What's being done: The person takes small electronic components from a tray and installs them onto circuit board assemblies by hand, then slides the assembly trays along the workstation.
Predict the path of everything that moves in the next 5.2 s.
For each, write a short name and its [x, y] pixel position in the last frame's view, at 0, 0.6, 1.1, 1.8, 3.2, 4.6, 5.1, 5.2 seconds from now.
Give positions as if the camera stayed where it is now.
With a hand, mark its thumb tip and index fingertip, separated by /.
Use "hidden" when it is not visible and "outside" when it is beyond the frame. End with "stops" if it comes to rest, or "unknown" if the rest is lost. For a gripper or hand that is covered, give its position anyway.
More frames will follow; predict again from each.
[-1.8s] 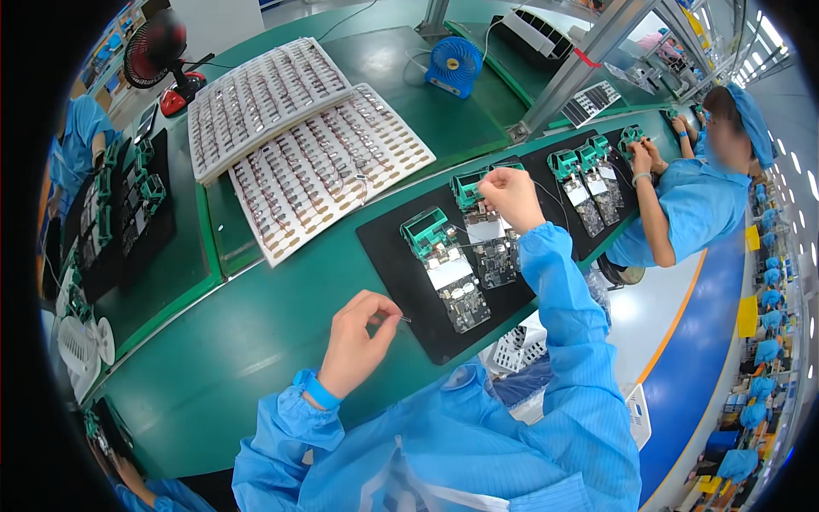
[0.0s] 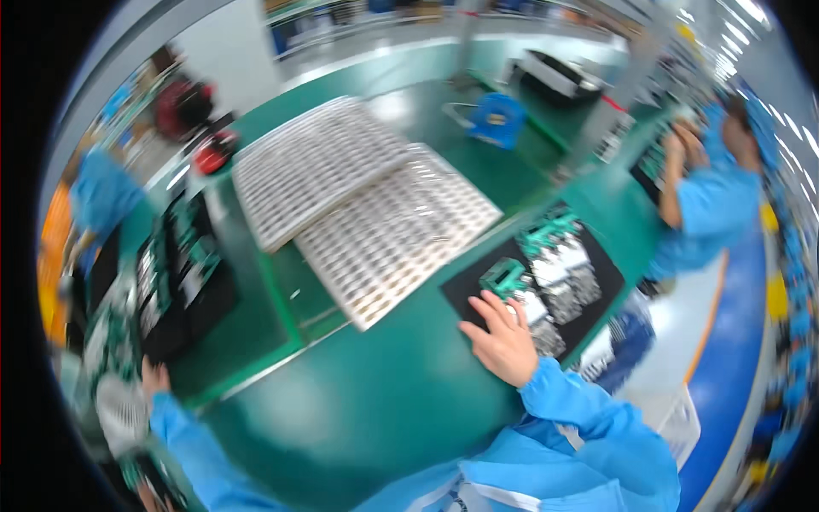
black tray with three circuit boards: [537, 288] [604, 245] [597, 246] stops
black tray with three circuit boards: [161, 292] [189, 300] [239, 354] [428, 382] [445, 355] stops
bunch of small wired components: hidden hidden hidden hidden [470, 297] [453, 311] [466, 314] [462, 324]
left hand: [148, 352]/[141, 341] [184, 368]/[186, 365] [285, 413]/[274, 402] [354, 452]/[348, 440] [453, 305]/[453, 295] [434, 332]/[438, 310] [424, 344]/[434, 308] [439, 351]/[435, 324]
right hand: [479, 343]/[466, 325] [577, 266]/[560, 249] [279, 358]/[280, 348] [498, 325]/[498, 319] [482, 294]/[474, 292] [467, 317]/[463, 310] [475, 314]/[468, 308] [469, 329]/[463, 324]

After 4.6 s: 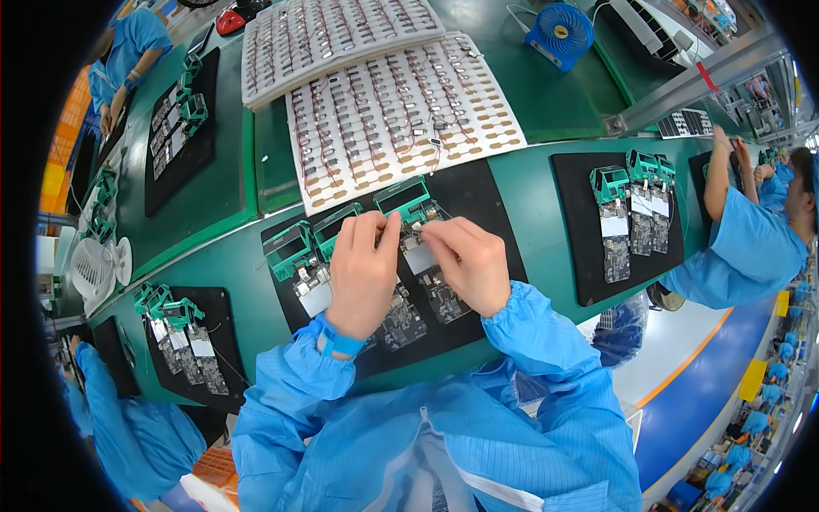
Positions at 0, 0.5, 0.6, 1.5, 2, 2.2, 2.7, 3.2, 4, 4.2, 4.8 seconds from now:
bunch of small wired components: [415, 228] [424, 237] [414, 248] [337, 255] [343, 259] [360, 252] [406, 237] [357, 292] [289, 270] [293, 270] [293, 260]
left hand: [385, 246]/[395, 220] [369, 257]/[391, 217] [378, 269]/[380, 234] [331, 258]/[330, 252] [333, 283]/[333, 247] [333, 285]/[334, 247] [381, 257]/[400, 220] [362, 303]/[356, 287] [293, 277]/[289, 267] [294, 286]/[293, 266] [277, 287]/[289, 253]
right hand: [430, 241]/[427, 230] [436, 240]/[430, 230] [422, 256]/[417, 246] [358, 266]/[355, 256] [362, 272]/[358, 265] [399, 249]/[398, 240] [422, 244]/[419, 238] [373, 291]/[374, 284] [312, 280]/[312, 277] [324, 279]/[317, 268] [411, 227]/[415, 232]

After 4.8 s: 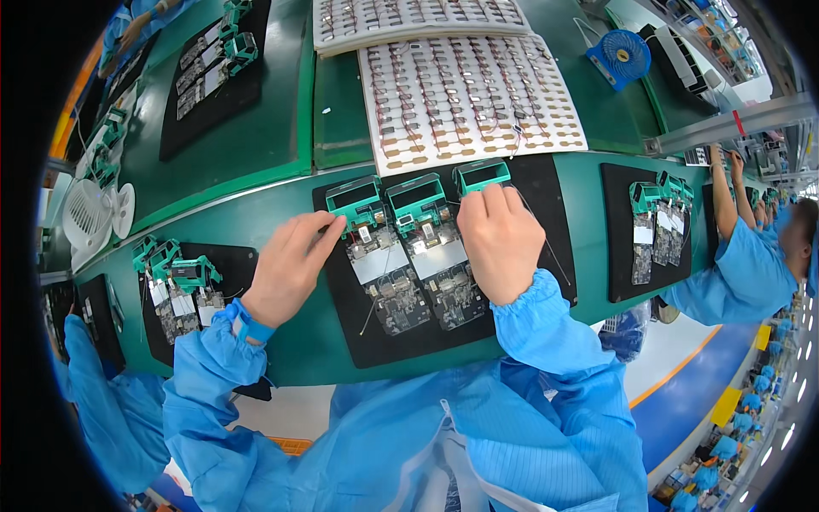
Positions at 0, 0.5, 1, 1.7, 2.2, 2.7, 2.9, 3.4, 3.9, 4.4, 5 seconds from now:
black tray with three circuit boards: [443, 260] [443, 260] [443, 260] [443, 260] [443, 260] [443, 260] [443, 260] [443, 260] [466, 260] [482, 265] [482, 265]
black tray with three circuit boards: [198, 310] [198, 310] [198, 310] [198, 310] [209, 305] [241, 340] [241, 340] [247, 314] [273, 301] [288, 292] [285, 282]
left hand: [315, 253]/[339, 217] [315, 239]/[336, 217] [336, 225]/[342, 219] [187, 313]/[181, 300] [139, 299]/[135, 290] [214, 432]/[190, 402] outside [156, 319]/[153, 308] [194, 314]/[185, 292] [216, 313]/[210, 285] [206, 306]/[201, 285]
right hand: [472, 208]/[478, 213] [416, 233]/[421, 234] [424, 215]/[432, 214] [560, 294]/[565, 297] [611, 338]/[614, 336] [387, 397]/[368, 393] [325, 425]/[313, 422] [336, 402]/[331, 398] [392, 363]/[394, 363] [330, 110]/[336, 104] [401, 41]/[404, 39]

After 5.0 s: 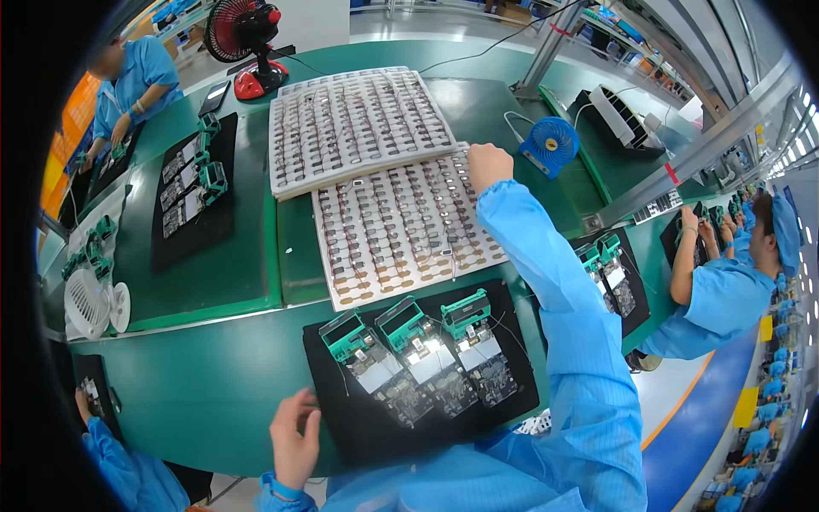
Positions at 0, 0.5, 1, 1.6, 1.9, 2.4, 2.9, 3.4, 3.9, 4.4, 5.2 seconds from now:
bunch of small wired components: [466, 156] [498, 158] [481, 337] [469, 383] [466, 348] [455, 313] [453, 312] [456, 310] [468, 309] [439, 352] [412, 339]
left hand: [315, 416]/[307, 392] [355, 352]/[360, 321] [458, 335]/[467, 322] [467, 379]/[468, 380] [448, 338]/[454, 330] [435, 320]/[439, 313] [429, 310]/[433, 298] [438, 312]/[444, 302] [434, 328]/[448, 306] [426, 361]/[426, 340] [399, 349]/[399, 341]
right hand: [477, 166]/[477, 164] [506, 162]/[499, 158] [497, 344]/[485, 339] [484, 384]/[476, 381] [478, 355]/[474, 349] [468, 310]/[461, 306] [468, 312]/[461, 308] [471, 310]/[462, 306] [475, 307]/[467, 304] [455, 351]/[448, 347] [427, 348]/[422, 341]

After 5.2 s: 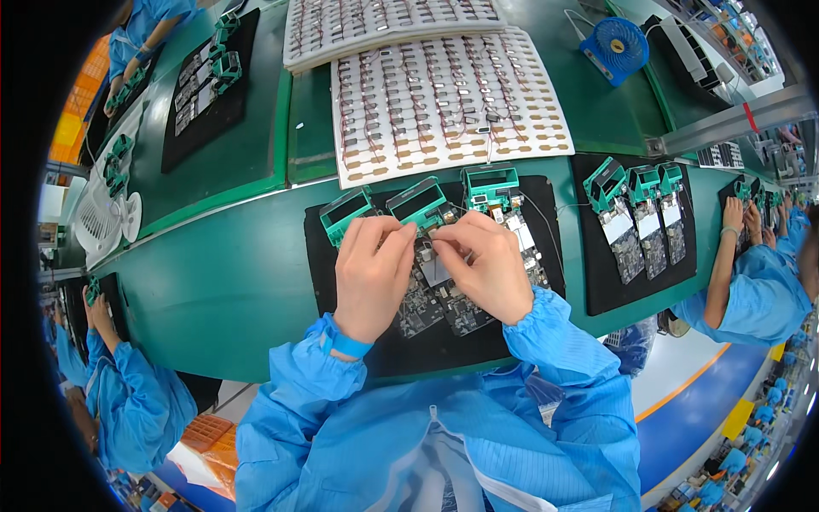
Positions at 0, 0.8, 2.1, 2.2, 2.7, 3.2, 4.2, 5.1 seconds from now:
black tray with three circuit boards: [209, 90] [209, 90] [211, 90] [216, 90] [207, 179] [257, 295] [257, 295] [283, 285]
bunch of small wired components: [425, 232] [350, 263] [386, 344] [389, 342] [355, 326] [274, 276] [253, 245] hidden
left hand: [408, 242]/[407, 232] [333, 266]/[335, 250] [177, 148]/[162, 160] [184, 145]/[169, 160] [201, 258]/[204, 269] [331, 384]/[335, 386] [247, 253]/[244, 249] [183, 290]/[176, 281]
right hand: [441, 245]/[437, 235] [372, 274]/[365, 266] [400, 351]/[395, 338] [403, 345]/[392, 332] [371, 326]/[347, 313] [279, 272]/[278, 262] [259, 239]/[260, 232] [273, 256]/[252, 243]

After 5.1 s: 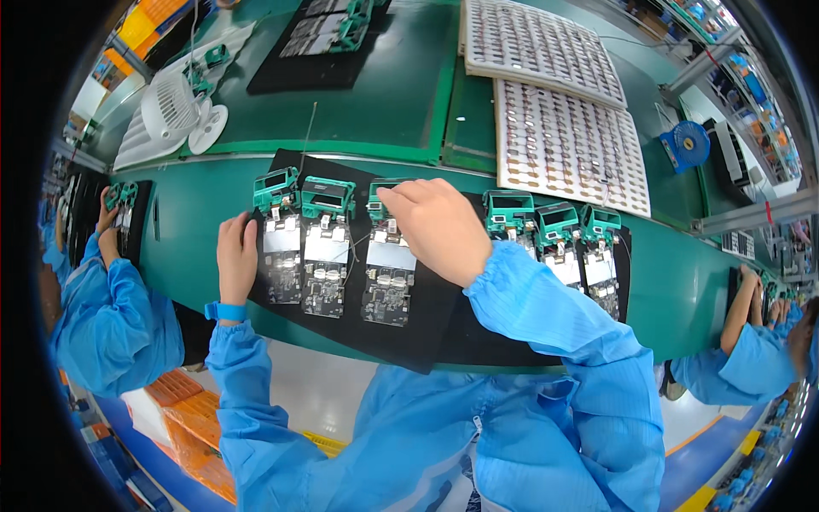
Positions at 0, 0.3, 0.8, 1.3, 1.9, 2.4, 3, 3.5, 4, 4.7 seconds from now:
black tray with three circuit boards: [537, 282] [537, 282] [538, 288] [632, 295] [665, 293] stops
black tray with three circuit boards: [356, 260] [349, 263] [325, 251] [446, 278] [492, 284] [544, 286] stops
left hand: [253, 221]/[248, 209] [249, 224]/[246, 224] [231, 233]/[230, 229] [351, 254]/[343, 253] [414, 268]/[409, 263] [564, 231]/[575, 220] [646, 257]/[656, 255] [581, 169]/[582, 163] [564, 163]/[564, 160] [625, 248]/[634, 240]
right hand: [410, 218]/[393, 198] [625, 275]/[630, 266] [629, 326]/[631, 326] [688, 285]/[687, 284] [682, 256]/[682, 262] [677, 269]/[679, 271] [678, 262]/[680, 263] [650, 263]/[658, 268] [671, 262]/[673, 263] [605, 398]/[616, 390]

